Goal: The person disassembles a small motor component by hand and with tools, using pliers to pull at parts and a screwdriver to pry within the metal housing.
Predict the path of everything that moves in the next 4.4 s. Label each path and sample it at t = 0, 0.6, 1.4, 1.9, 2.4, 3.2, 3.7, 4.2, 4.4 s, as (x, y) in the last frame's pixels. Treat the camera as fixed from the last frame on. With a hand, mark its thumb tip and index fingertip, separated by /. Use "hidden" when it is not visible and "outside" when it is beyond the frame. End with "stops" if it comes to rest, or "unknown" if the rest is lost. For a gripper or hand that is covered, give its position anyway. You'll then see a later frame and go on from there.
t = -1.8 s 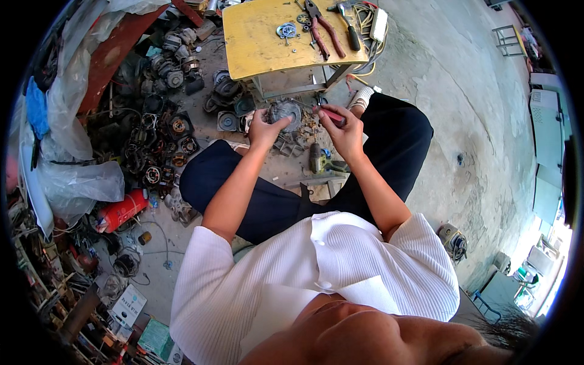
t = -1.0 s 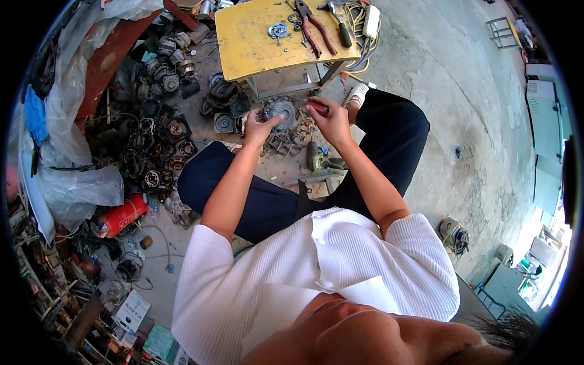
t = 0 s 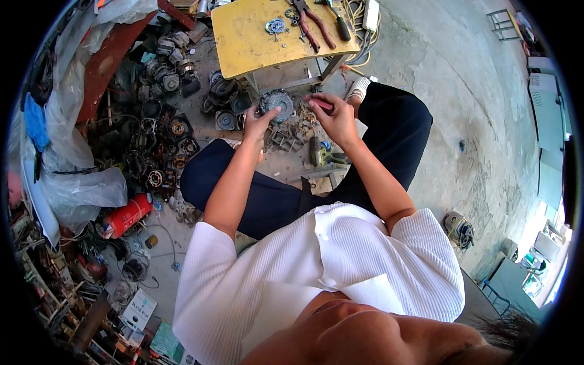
left hand: (279, 108)/(265, 102) (280, 108)/(261, 101) (282, 108)/(267, 103) (290, 113)/(271, 104) (284, 109)/(269, 104) (290, 117)/(270, 102) (285, 110)/(269, 101) stops

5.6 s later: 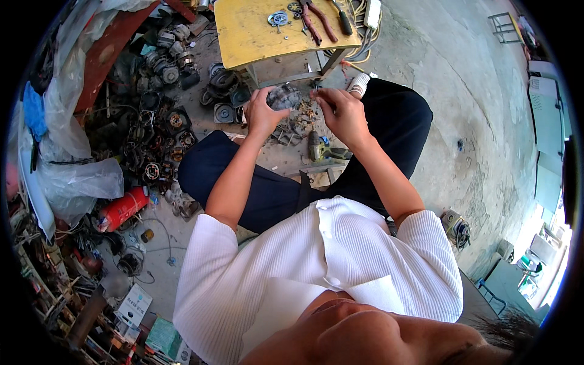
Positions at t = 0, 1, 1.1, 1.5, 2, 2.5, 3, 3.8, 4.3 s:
red-handled screwdriver: (317, 95) (321, 98) (317, 97) (309, 102) (304, 104) (322, 98) (323, 91) stops
left hand: (288, 111)/(273, 90) (285, 110)/(263, 87) (286, 112)/(262, 86) (286, 110)/(257, 87) (286, 107)/(255, 92) (265, 91)/(265, 99) (263, 90)/(266, 96) stops
right hand: (320, 98)/(319, 92) (327, 104)/(326, 98) (324, 104)/(321, 97) (315, 104)/(311, 98) (312, 103)/(312, 96) (327, 104)/(327, 96) (333, 100)/(330, 91) (339, 99)/(334, 90) (341, 99)/(335, 89)

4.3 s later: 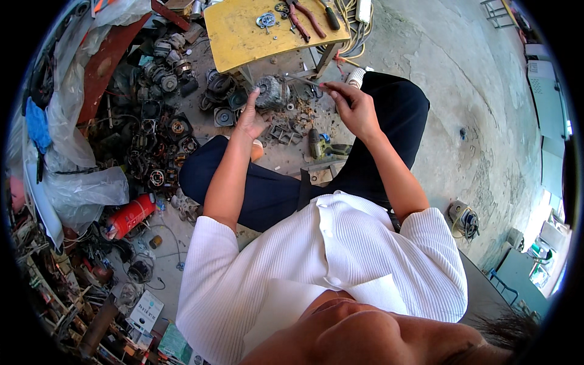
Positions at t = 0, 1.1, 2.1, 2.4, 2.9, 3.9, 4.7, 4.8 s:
red-handled screwdriver: (319, 85) (317, 88) (311, 95) (315, 94) (313, 102) (325, 85) (313, 105) (306, 99)
left hand: (256, 89)/(265, 94) (254, 87)/(264, 94) (249, 88)/(265, 94) (249, 87)/(264, 93) (257, 89)/(258, 94) (272, 97)/(259, 96) (277, 106)/(255, 99) (277, 106)/(255, 98)
right hand: (334, 94)/(328, 85) (330, 92)/(323, 84) (326, 98)/(320, 90) (329, 100)/(322, 93) (326, 106)/(318, 99) (322, 98)/(324, 92) (312, 110)/(311, 101) (310, 109)/(308, 99)

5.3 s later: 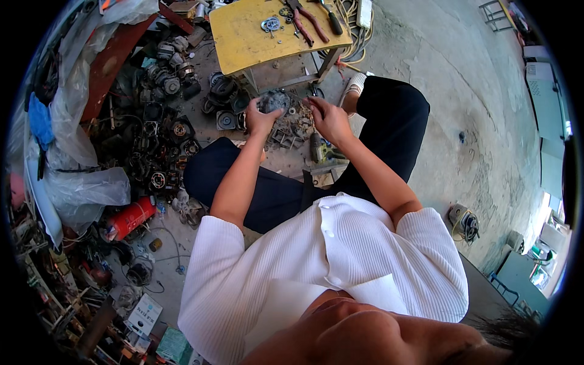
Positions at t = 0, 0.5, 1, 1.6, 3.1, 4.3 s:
round grey metal motor: (273, 103) (283, 101) (277, 101) (272, 105) (280, 90) (233, 31)
red-handled screwdriver: (308, 102) (319, 94) (326, 92) hidden (365, 36) outside
left hand: (280, 110)/(258, 99) (289, 111)/(268, 95) (282, 108)/(261, 98) (273, 102)/(260, 103) (275, 93)/(262, 75) (245, 35)/(221, 22)
right hand: (313, 106)/(312, 99) (317, 99)/(316, 93) (322, 100)/(324, 89) (312, 119)/(314, 112) (386, 30)/(371, 34) (319, 3)/(305, 11)

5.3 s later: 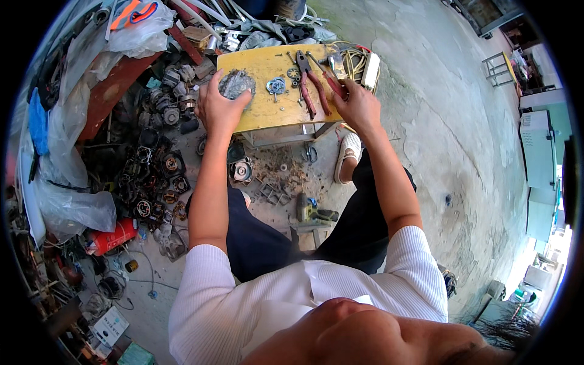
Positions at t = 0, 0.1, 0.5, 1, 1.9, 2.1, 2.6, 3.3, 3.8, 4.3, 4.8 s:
round grey metal motor: (236, 87) (236, 88) (236, 87) (240, 94) (242, 99) (243, 99) (242, 99) (245, 100) (234, 96) (246, 99) (246, 101)
red-handled screwdriver: (329, 79) (325, 80) (289, 114) stops
black-handled ratchet wrench: (339, 75) (339, 75) (340, 79) (300, 70) (275, 78) (264, 67) (257, 65) (255, 73) (254, 79) (264, 74) (265, 67)
left hand: (247, 94)/(221, 72) (248, 94)/(221, 72) (248, 95)/(218, 71) (258, 110)/(223, 79) (251, 121)/(232, 80) (254, 119)/(232, 83) (256, 117)/(232, 83) (260, 117)/(236, 80) (254, 113)/(231, 83) (257, 117)/(234, 81) (258, 118)/(236, 81)
right hand: (334, 92)/(341, 84) (333, 92)/(340, 85) (336, 81)/(347, 81) (297, 74)/(296, 68) (258, 80)/(263, 85) (253, 75)/(260, 74) (237, 75)/(239, 75) (247, 78)/(248, 82) (254, 108)/(253, 78) (248, 73)/(252, 80) (254, 70)/(254, 71)

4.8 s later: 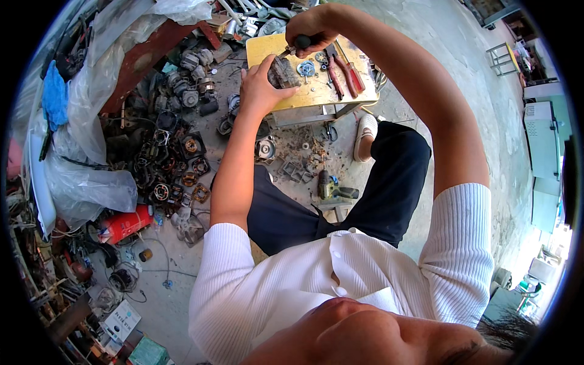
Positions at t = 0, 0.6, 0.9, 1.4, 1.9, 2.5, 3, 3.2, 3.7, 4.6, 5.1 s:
black-handled ratchet wrench: (296, 46) (291, 53) (303, 69) (321, 87) (323, 85) (310, 84) (320, 91) (321, 80) (311, 80) (325, 94) (326, 91)
left hand: (294, 90)/(273, 56) (295, 89)/(273, 55) (297, 90)/(274, 54) (294, 92)/(272, 54) (296, 90)/(276, 54) (292, 89)/(271, 54) (293, 91)/(273, 54) (293, 90)/(274, 53) (292, 90)/(272, 55) (289, 74)/(272, 60) (279, 61)/(270, 54)
right hand: (290, 47)/(291, 47) (299, 69)/(305, 70) (306, 82)/(305, 61) (325, 94)/(318, 88) (312, 84)/(323, 91) (317, 104)/(314, 77) (319, 96)/(312, 90) (312, 80)/(320, 86) (317, 105)/(320, 92) (326, 104)/(325, 85) (326, 100)/(325, 82)

